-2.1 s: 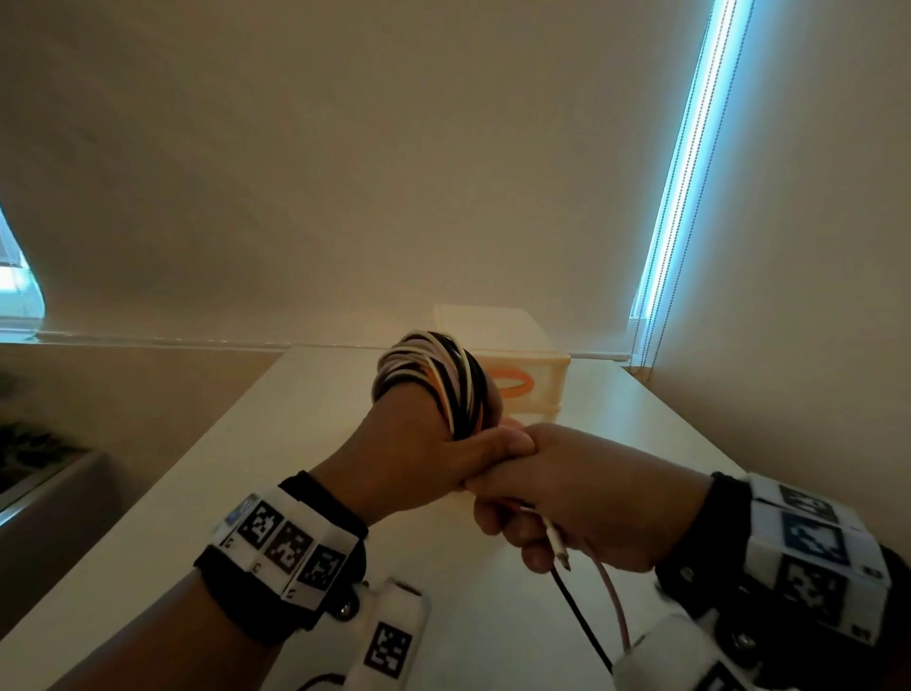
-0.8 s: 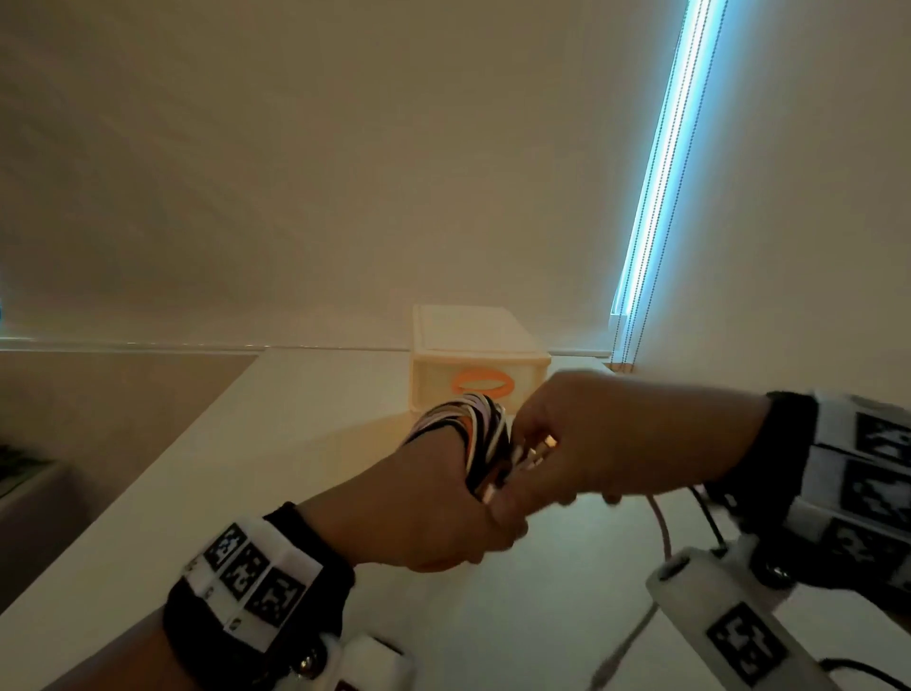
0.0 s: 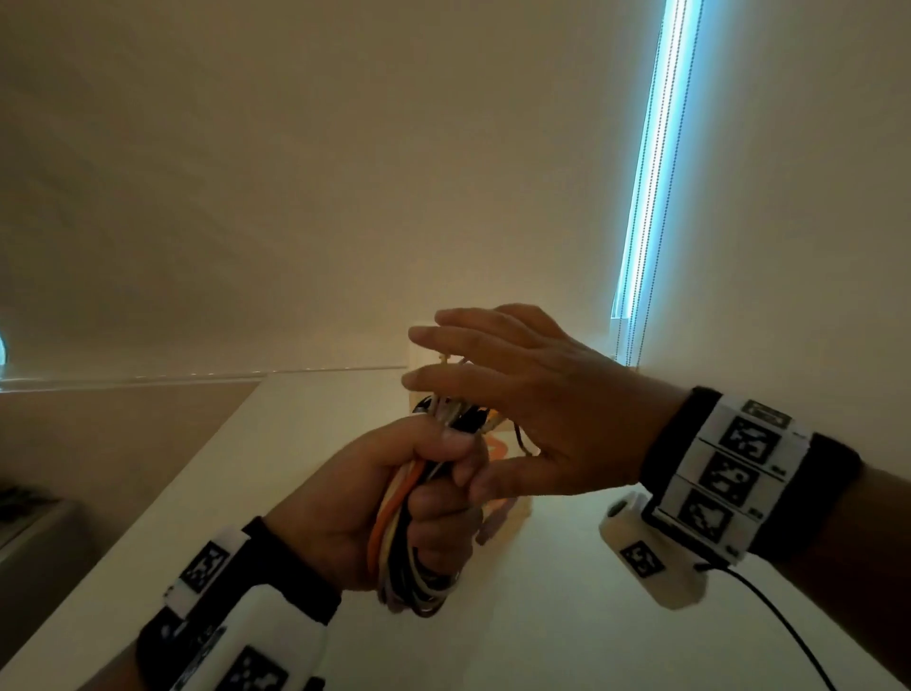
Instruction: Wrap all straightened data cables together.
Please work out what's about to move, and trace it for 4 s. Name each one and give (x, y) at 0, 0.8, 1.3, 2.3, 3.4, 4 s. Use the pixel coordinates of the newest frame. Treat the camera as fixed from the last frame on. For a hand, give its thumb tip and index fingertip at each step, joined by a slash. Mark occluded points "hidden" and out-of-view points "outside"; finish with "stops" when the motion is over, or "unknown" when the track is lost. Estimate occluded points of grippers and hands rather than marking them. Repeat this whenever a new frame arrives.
bundle of multicolored data cables: (421, 510) (423, 523) (440, 544) (488, 515) (418, 452) (408, 442)
left hand: (484, 444)/(475, 478) (479, 451)/(487, 484) (500, 458)/(509, 490) (511, 415)/(514, 449) (427, 385)/(420, 391) (419, 376)/(416, 383)
right hand: (460, 478)/(412, 376) (449, 396)/(400, 366) (437, 390)/(426, 436) (445, 336)/(445, 398) (532, 508)/(471, 495) (519, 508)/(478, 453)

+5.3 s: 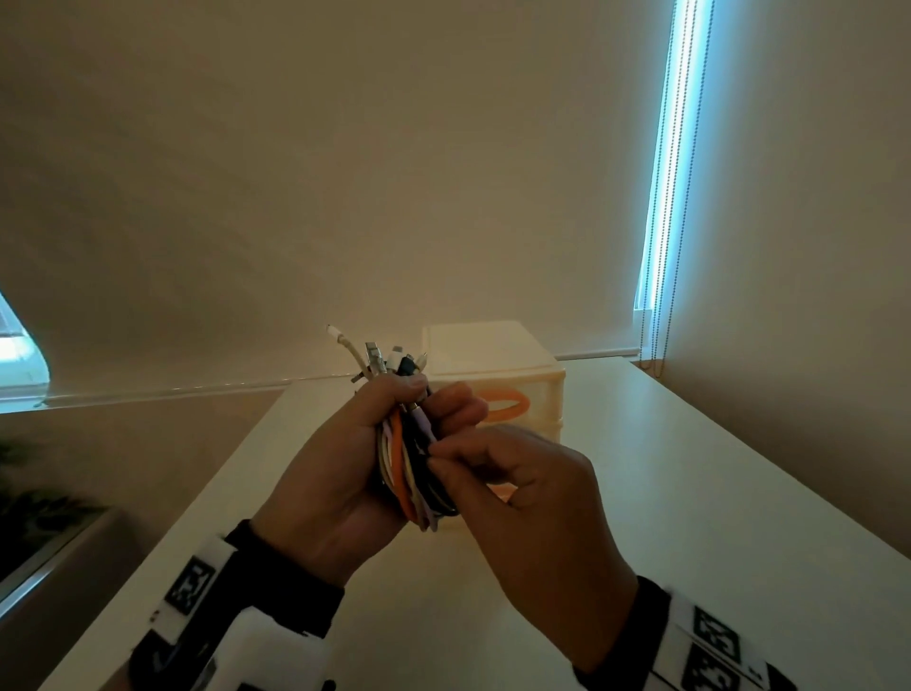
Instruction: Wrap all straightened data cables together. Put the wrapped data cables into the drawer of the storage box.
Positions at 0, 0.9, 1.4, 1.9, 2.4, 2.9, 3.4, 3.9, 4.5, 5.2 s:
bundle of multicolored data cables: (413, 449) (472, 545) (486, 562) (512, 567) (525, 583) (531, 561) (484, 585) (433, 557) (448, 603) (421, 564)
left hand: (429, 386)/(470, 390) (508, 470)/(494, 501) (501, 439)/(513, 510) (543, 486)/(531, 540) (575, 480)/(549, 552) (572, 469)/(556, 479) (483, 491)/(504, 457) (420, 485)/(446, 457) (437, 524)/(462, 487) (415, 479)/(418, 509)
right hand: (440, 459)/(430, 450) (456, 472)/(429, 417) (496, 418)/(465, 457) (498, 426)/(490, 464) (508, 437)/(488, 466) (516, 417)/(499, 441) (487, 451)/(476, 441) (523, 472)/(494, 474) (498, 532)/(482, 534) (517, 515)/(504, 517)

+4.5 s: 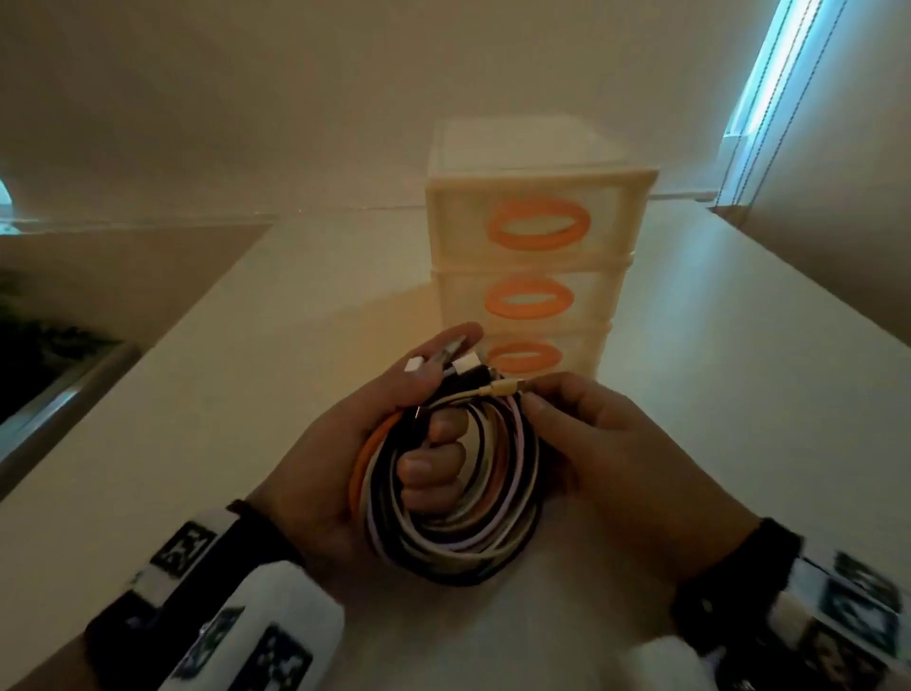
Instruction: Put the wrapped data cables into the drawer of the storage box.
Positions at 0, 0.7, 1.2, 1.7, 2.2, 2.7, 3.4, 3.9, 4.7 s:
bundle of multicolored data cables: (448, 477) (416, 434) (408, 419) (374, 346) (334, 380) (322, 391) (520, 399) (553, 393) (537, 393)
translucent drawer with orange handle: (527, 355) (527, 355) (529, 331) (546, 321) (546, 296) (530, 237) hidden hidden hidden
left hand: (437, 384)/(477, 339) (409, 323)/(420, 364) (411, 291)/(409, 341) (351, 200)/(383, 277) (298, 205)/(360, 292) (281, 198)/(355, 296) (482, 313)/(488, 299) (528, 341)/(521, 356) (505, 324)/(545, 387)
right hand: (520, 398)/(500, 399) (546, 378)/(528, 379) (527, 354)/(508, 362) (532, 436)/(522, 443) (542, 515)/(531, 523) (534, 584)/(521, 583) (710, 349)/(683, 341) (584, 414)/(565, 326) (526, 458)/(531, 333)

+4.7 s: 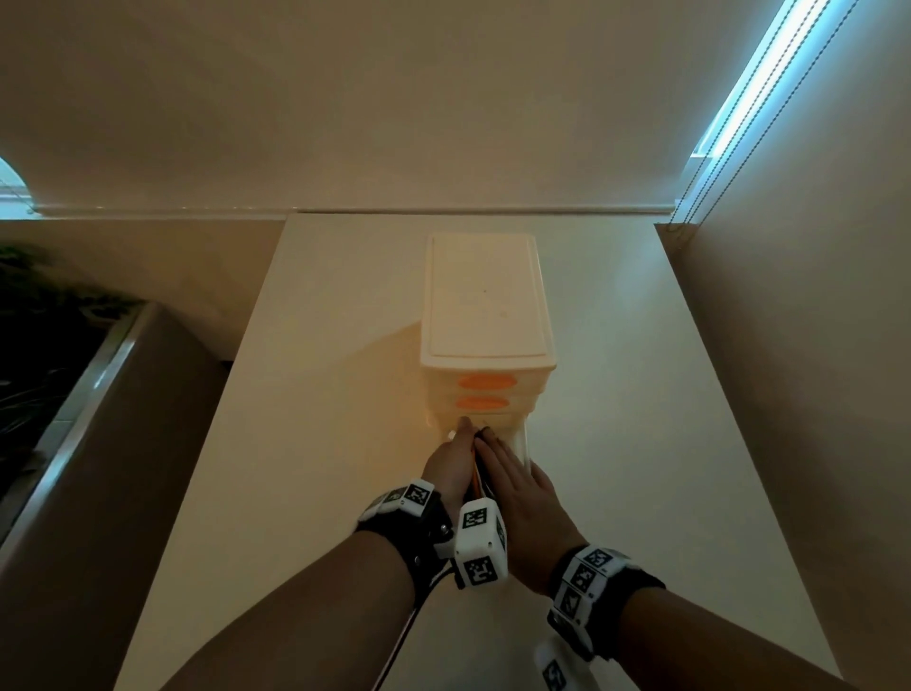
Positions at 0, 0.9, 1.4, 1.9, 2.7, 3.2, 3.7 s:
left hand: (467, 417)/(489, 448) (454, 451)/(447, 455) (455, 488)/(440, 435) (452, 480)/(446, 419) (450, 483)/(451, 435) (444, 544)/(427, 434) (442, 512)/(400, 411)
right hand: (469, 509)/(479, 438) (449, 513)/(458, 447) (456, 498)/(454, 447) (456, 486)/(471, 429) (465, 480)/(469, 425) (501, 547)/(522, 445) (511, 517)/(565, 420)

